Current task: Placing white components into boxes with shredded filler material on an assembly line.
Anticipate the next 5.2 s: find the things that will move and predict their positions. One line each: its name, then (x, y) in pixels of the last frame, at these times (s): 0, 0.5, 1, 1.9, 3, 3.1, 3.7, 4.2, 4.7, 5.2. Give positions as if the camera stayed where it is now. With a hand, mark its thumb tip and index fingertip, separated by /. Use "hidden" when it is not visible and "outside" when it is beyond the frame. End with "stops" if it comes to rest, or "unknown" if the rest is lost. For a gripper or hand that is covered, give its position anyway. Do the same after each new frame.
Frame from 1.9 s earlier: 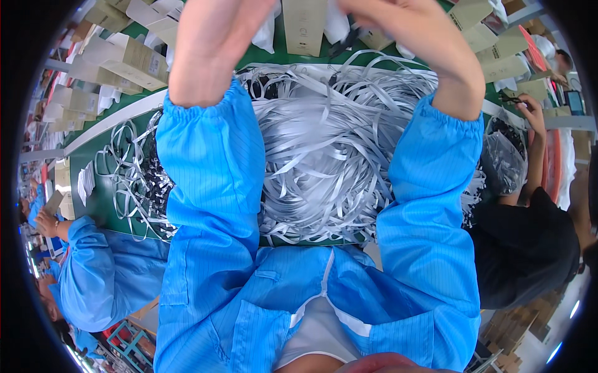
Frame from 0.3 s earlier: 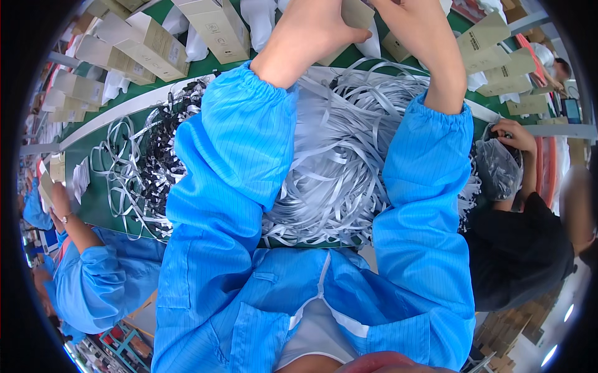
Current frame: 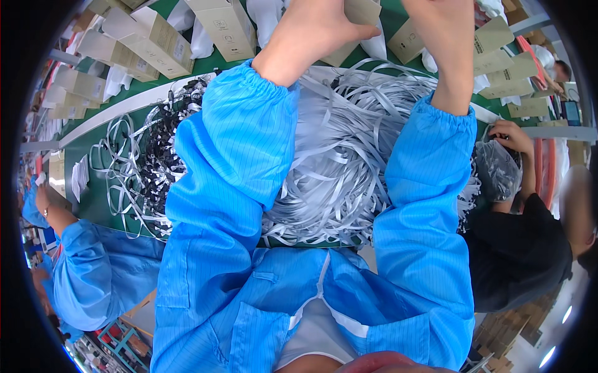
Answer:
grey lanyard with black clip: hidden hidden hidden hidden hidden hidden hidden hidden (433, 63) (410, 25)
right hand: outside outside outside outside outside outside (406, 23)/(407, 27) (396, 24)/(399, 30) (427, 7)/(419, 3) (432, 8)/(379, 13)

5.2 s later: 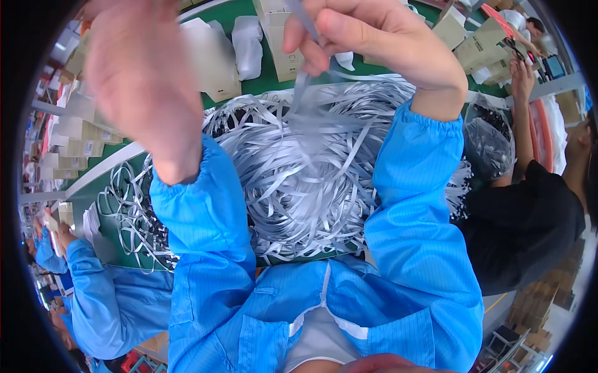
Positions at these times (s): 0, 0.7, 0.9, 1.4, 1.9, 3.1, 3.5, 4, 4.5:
grey lanyard with black clip: (306, 42) (345, 18) (370, 36) (311, 11) (298, 89) outside (384, 2) hidden hidden
grey lanyard with black clip: hidden hidden hidden hidden hidden (342, 55) (357, 68) (372, 53) (289, 30)
left hand: outside outside (398, 68)/(394, 15) outside outside/(329, 20) (342, 85)/(328, 84) (348, 88)/(338, 89) (357, 57)/(362, 53) (105, 3)/outside
right hand: (323, 19)/(294, 38) (366, 3)/(364, 27) (403, 4)/(391, 14) (365, 47)/(357, 38) (312, 19)/outside outside (385, 6)/outside (379, 2)/outside (309, 43)/(296, 49)

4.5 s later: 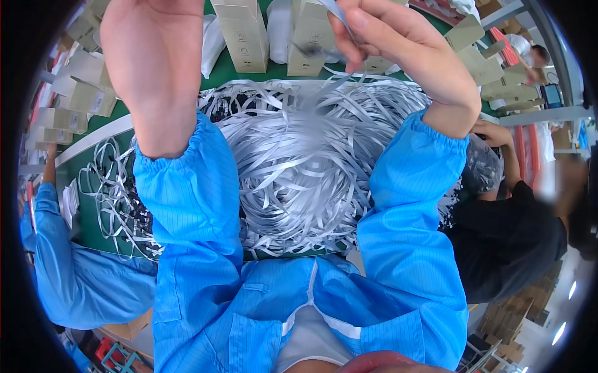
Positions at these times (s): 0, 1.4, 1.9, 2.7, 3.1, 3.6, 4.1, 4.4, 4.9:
grey lanyard with black clip: (335, 14) (357, 18) (356, 6) outside hidden hidden hidden hidden hidden
grey lanyard with black clip: hidden hidden hidden hidden hidden hidden (400, 78) (364, 70) (391, 12)
right hand: (348, 33)/(328, 36) (406, 53)/(392, 46) (332, 8)/outside outside outside/(390, 1) outside outside outside (409, 32)/(391, 32)

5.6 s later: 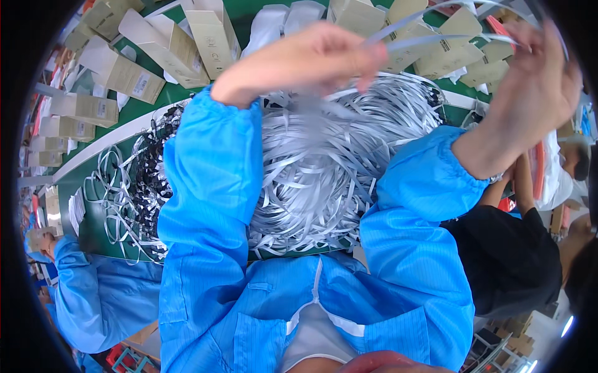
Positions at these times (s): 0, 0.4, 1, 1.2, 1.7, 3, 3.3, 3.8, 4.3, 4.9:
grey lanyard with black clip: (430, 33) (350, 23) (404, 20) (420, 21) (440, 6) hidden hidden hidden hidden hidden
grey lanyard with black clip: hidden hidden hidden hidden hidden hidden hidden hidden (372, 34) (354, 61)
left hand: (368, 56)/(369, 67) outside/(315, 4) outside outside (355, 87)/(331, 86) (366, 85)/(362, 64) (371, 92)/(375, 78) (374, 72)/(377, 67) outside (297, 65)/(301, 64)

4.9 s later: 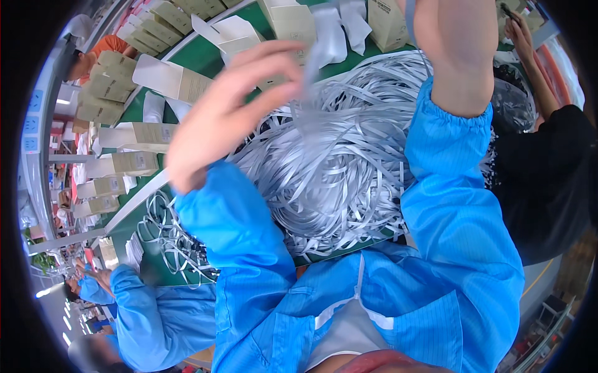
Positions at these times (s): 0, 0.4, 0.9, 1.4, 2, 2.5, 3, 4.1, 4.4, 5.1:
grey lanyard with black clip: (313, 65) (409, 53) (258, 30) (235, 14) (322, 10) outside outside outside outside hidden
left hand: (277, 82)/(282, 79) (367, 89)/(372, 105) (248, 27)/(280, 38) (183, 15)/(206, 5) (286, 21)/(303, 22) (336, 92)/(324, 82) (338, 97)/(324, 92) (341, 99)/(326, 92) (340, 97)/(324, 91) (338, 95)/(324, 89)

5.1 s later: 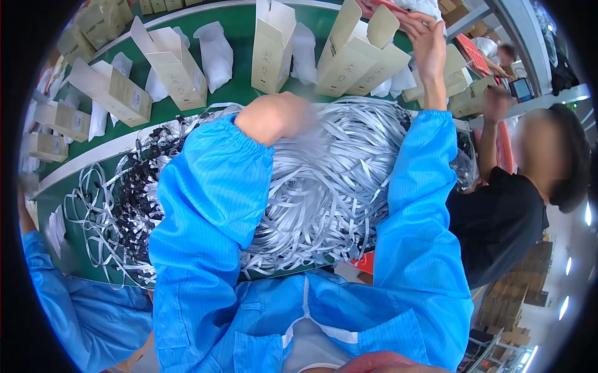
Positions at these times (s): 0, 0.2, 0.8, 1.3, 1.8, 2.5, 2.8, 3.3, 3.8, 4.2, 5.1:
grey lanyard with black clip: hidden hidden hidden (307, 58) (400, 105) (345, 82) (370, 71) (428, 68) (440, 24) (438, 23) hidden
left hand: (317, 123)/(303, 113) (315, 121)/(311, 108) (330, 96)/(349, 84) outside (341, 138)/(341, 129) (366, 40)/(357, 30) (347, 50)/(338, 46) (383, 67)/(389, 58) (373, 113)/(366, 108) (363, 108)/(352, 107) (331, 113)/(331, 108)
right hand: (444, 20)/(416, 17) (466, 10)/(447, 17) (401, 62)/(389, 57) (333, 112)/(314, 112) (472, 28)/(457, 25) (343, 63)/(336, 64) (369, 14)/(353, 24) (453, 24)/(451, 43) (455, 16)/(447, 19) (452, 30)/(432, 31) (417, 29)/(407, 47)

